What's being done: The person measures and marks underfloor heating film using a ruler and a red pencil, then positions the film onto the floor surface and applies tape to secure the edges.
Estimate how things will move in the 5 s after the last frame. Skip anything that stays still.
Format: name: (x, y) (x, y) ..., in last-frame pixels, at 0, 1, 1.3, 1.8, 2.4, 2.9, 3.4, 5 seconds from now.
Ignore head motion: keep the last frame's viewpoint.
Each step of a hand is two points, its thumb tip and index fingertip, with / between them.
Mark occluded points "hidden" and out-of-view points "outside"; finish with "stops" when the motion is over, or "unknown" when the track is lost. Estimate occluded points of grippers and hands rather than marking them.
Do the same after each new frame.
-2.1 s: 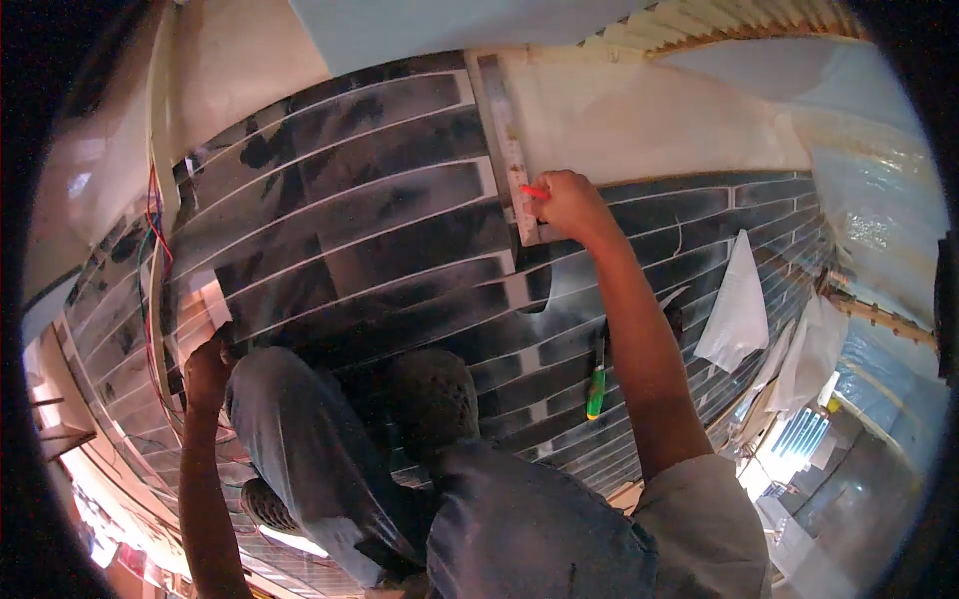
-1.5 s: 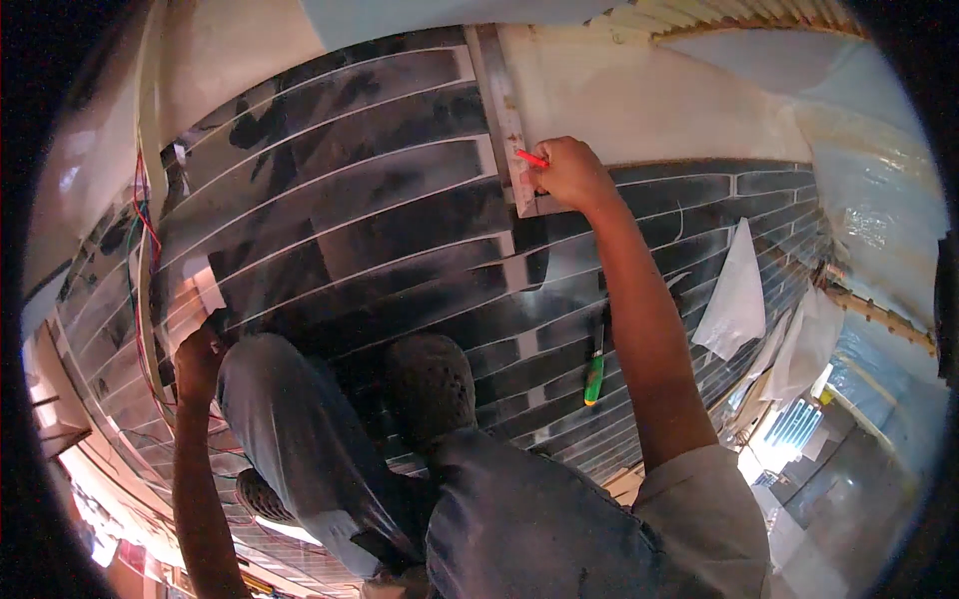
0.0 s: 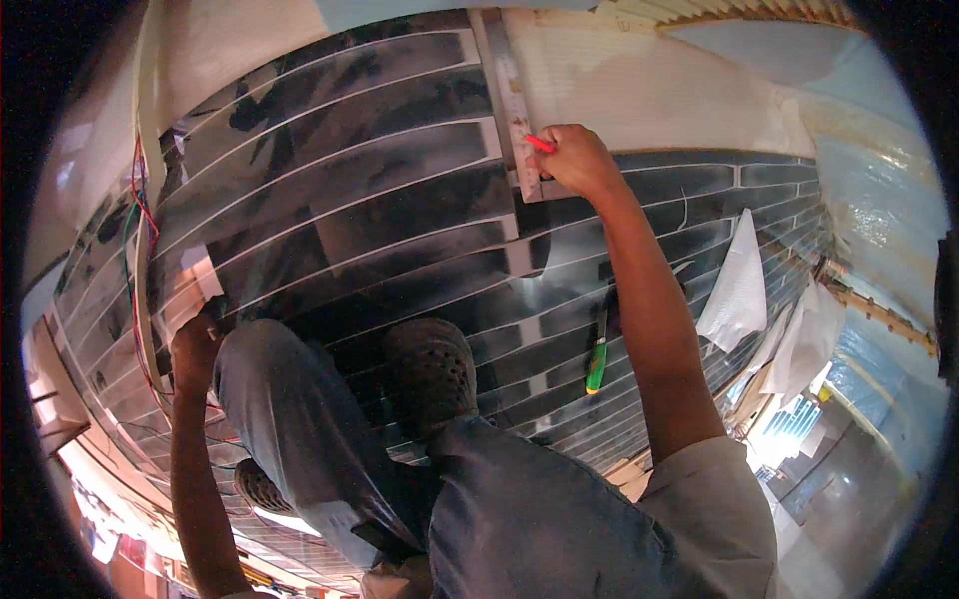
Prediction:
red pencil: (541, 144) (538, 157) (539, 163) (538, 159) (527, 146) (533, 146) (532, 147) (534, 162)
left hand: (219, 330)/(212, 328) (224, 324)/(216, 313) (228, 330)/(216, 320) (221, 328)/(215, 305) (217, 334)/(213, 317) (215, 328)/(210, 323) (219, 330)/(213, 324) (230, 329)/(217, 319)

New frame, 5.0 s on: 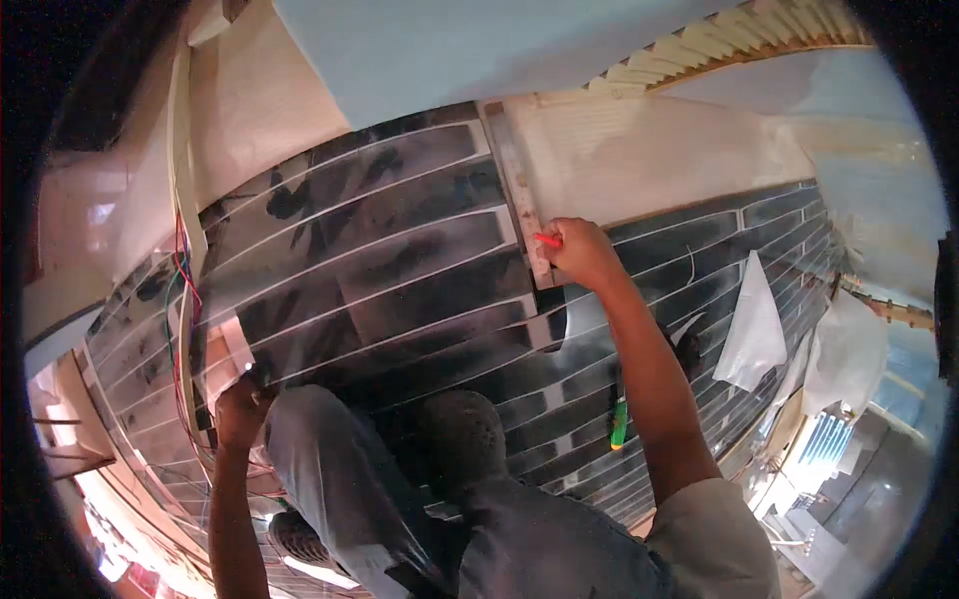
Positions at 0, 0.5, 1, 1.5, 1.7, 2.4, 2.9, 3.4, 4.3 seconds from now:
metal L-shaped square ruler: (523, 201) (521, 200) (525, 273) (516, 274) (517, 274) (512, 267) (511, 265) stops
red pencil: (548, 240) (547, 237) (556, 326) (542, 325) (540, 319) (540, 312) (539, 307) stops
left hand: (269, 392)/(257, 381) (260, 391)/(250, 385) (449, 280)/(464, 248) (502, 262)/(509, 223) (505, 262)/(509, 219) (509, 263)/(499, 210) (511, 267)/(499, 209) stops
right hand: (541, 247)/(553, 240) (543, 246)/(555, 240) (552, 327)/(551, 316) (536, 329)/(537, 321) (534, 326)/(535, 317) (531, 319)/(538, 313) stops

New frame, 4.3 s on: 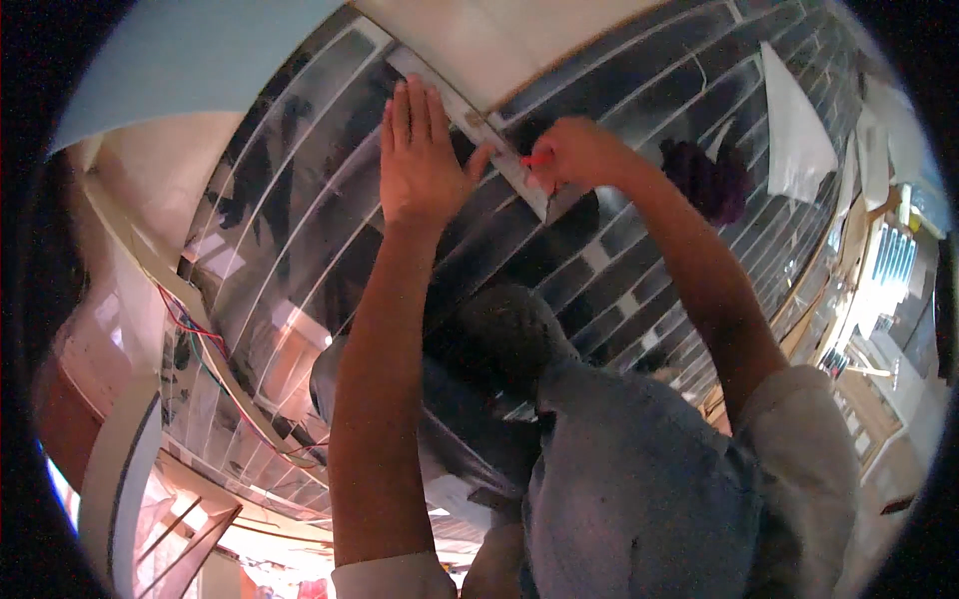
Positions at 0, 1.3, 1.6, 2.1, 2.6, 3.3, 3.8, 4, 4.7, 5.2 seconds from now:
metal L-shaped square ruler: (479, 132) (473, 130) (471, 133) (469, 137) (497, 157) (361, 122) (354, 122) (356, 122) (352, 124) (343, 139)
red pencil: (536, 160) (389, 10) (385, 9) (572, 131) (626, 153) (474, 78) (467, 75) (467, 75) outside (371, 47)
right hand: (530, 185)/(548, 174) (377, 28)/(398, 31) (374, 27)/(393, 30) (569, 149)/(556, 128) (583, 200)/(577, 170) (445, 86)/(449, 64) (440, 82)/(441, 62) (443, 82)/(441, 62) outside/(427, 11) (340, 69)/(368, 71)

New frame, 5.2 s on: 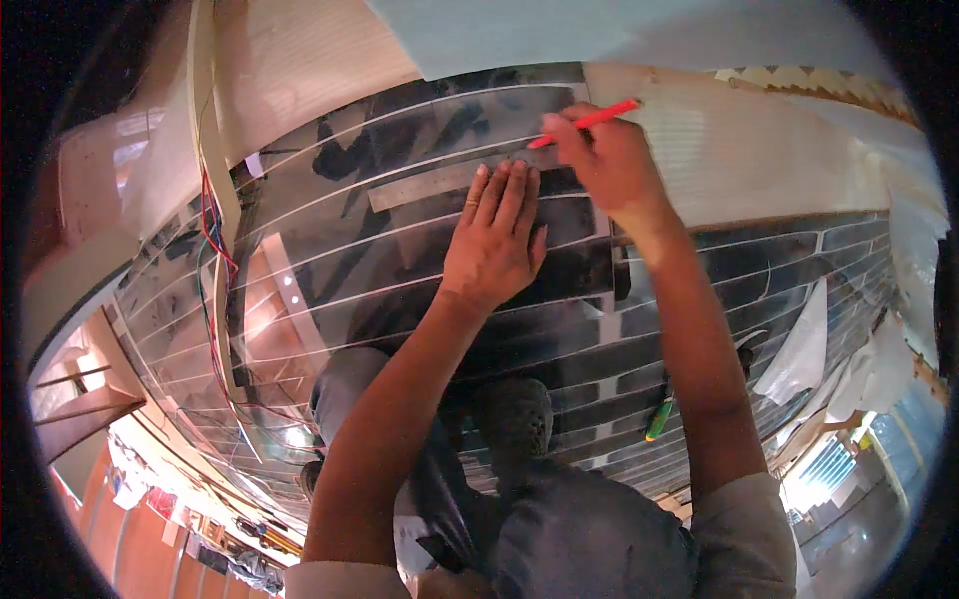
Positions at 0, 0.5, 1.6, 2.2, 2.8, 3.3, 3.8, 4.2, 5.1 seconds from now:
metal L-shaped square ruler: (489, 171) (495, 171) (505, 166) (488, 167) (492, 171) (488, 169) (491, 171) (503, 167) (203, 409)
red pencil: (584, 123) (513, 132) (642, 214) (617, 127) (489, 145) (526, 108) (576, 142) (641, 197) (300, 479)
left hand: (539, 229)/(532, 177) (542, 228)/(538, 188) (530, 227)/(528, 174) (526, 225)/(523, 173) (533, 235)/(527, 188) (528, 227)/(524, 175) (521, 225)/(517, 172) (517, 229)/(521, 185) (246, 492)/(226, 476)
right hand: (550, 122)/(561, 136) (483, 141)/(501, 144) (620, 197)/(635, 187) (583, 114)/(587, 135) (470, 141)/(488, 146) (501, 102)/(509, 102) (555, 133)/(548, 124) (611, 197)/(639, 175) (292, 496)/(294, 485)

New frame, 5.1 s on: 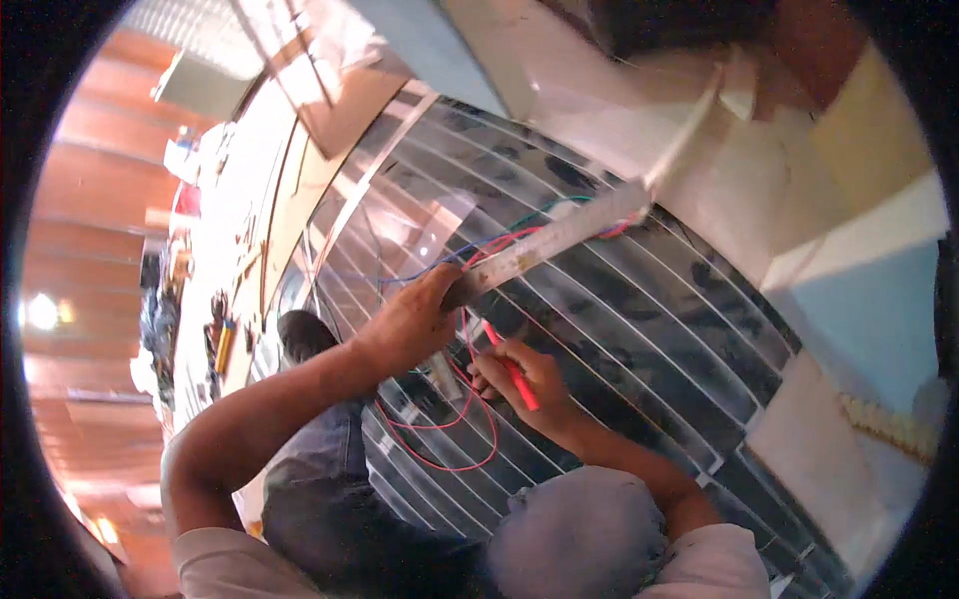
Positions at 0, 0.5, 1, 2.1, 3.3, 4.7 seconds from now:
metal L-shaped square ruler: (536, 250) (365, 198) (401, 157) (398, 171) (425, 145) (427, 143)
red pencil: (509, 364) (572, 229) (595, 181) (610, 164) (603, 179) (610, 179)
left hand: (444, 313)/(450, 286) (345, 235)/(343, 234) (386, 191)/(389, 178) (382, 207)/(387, 194) (398, 177)/(399, 172) (412, 160)/(409, 157)
right hand: (487, 364)/(484, 360) (557, 230)/(568, 230) (571, 197)/(591, 169) (589, 168)/(610, 158) (592, 174)/(605, 168) (598, 174)/(612, 168)

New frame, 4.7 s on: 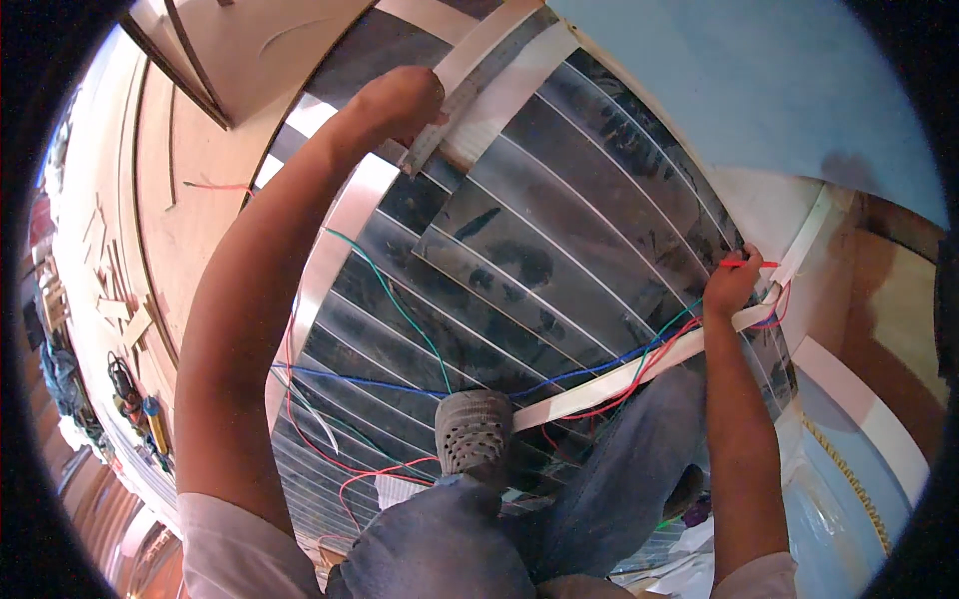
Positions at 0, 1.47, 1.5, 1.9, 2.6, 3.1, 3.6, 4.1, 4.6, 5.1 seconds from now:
metal L-shaped square ruler: (468, 90) (460, 186) (458, 186) (452, 202) (453, 202) (455, 200) (459, 191) (468, 191) stops
red pencil: (748, 264) (752, 258) (750, 257) (754, 257) (754, 258) (755, 259) (746, 259) (618, 126) (594, 115) (591, 116)
left hand: (433, 122)/(421, 111) (426, 221)/(429, 212) (424, 221)/(428, 212) (417, 235)/(423, 224) (417, 227)/(427, 220) (418, 233)/(431, 214) (406, 224)/(459, 174) (408, 243)/(461, 182) (401, 249)/(457, 183) (399, 242)/(456, 182)
right hand: (738, 250)/(749, 244) (738, 245)/(751, 241) (737, 245)/(749, 241) (737, 246)/(751, 240) (739, 245)/(750, 241) (739, 247)/(750, 243) (735, 240)/(749, 232) (584, 108)/(579, 105) (560, 108)/(562, 108) (567, 104)/(567, 107)

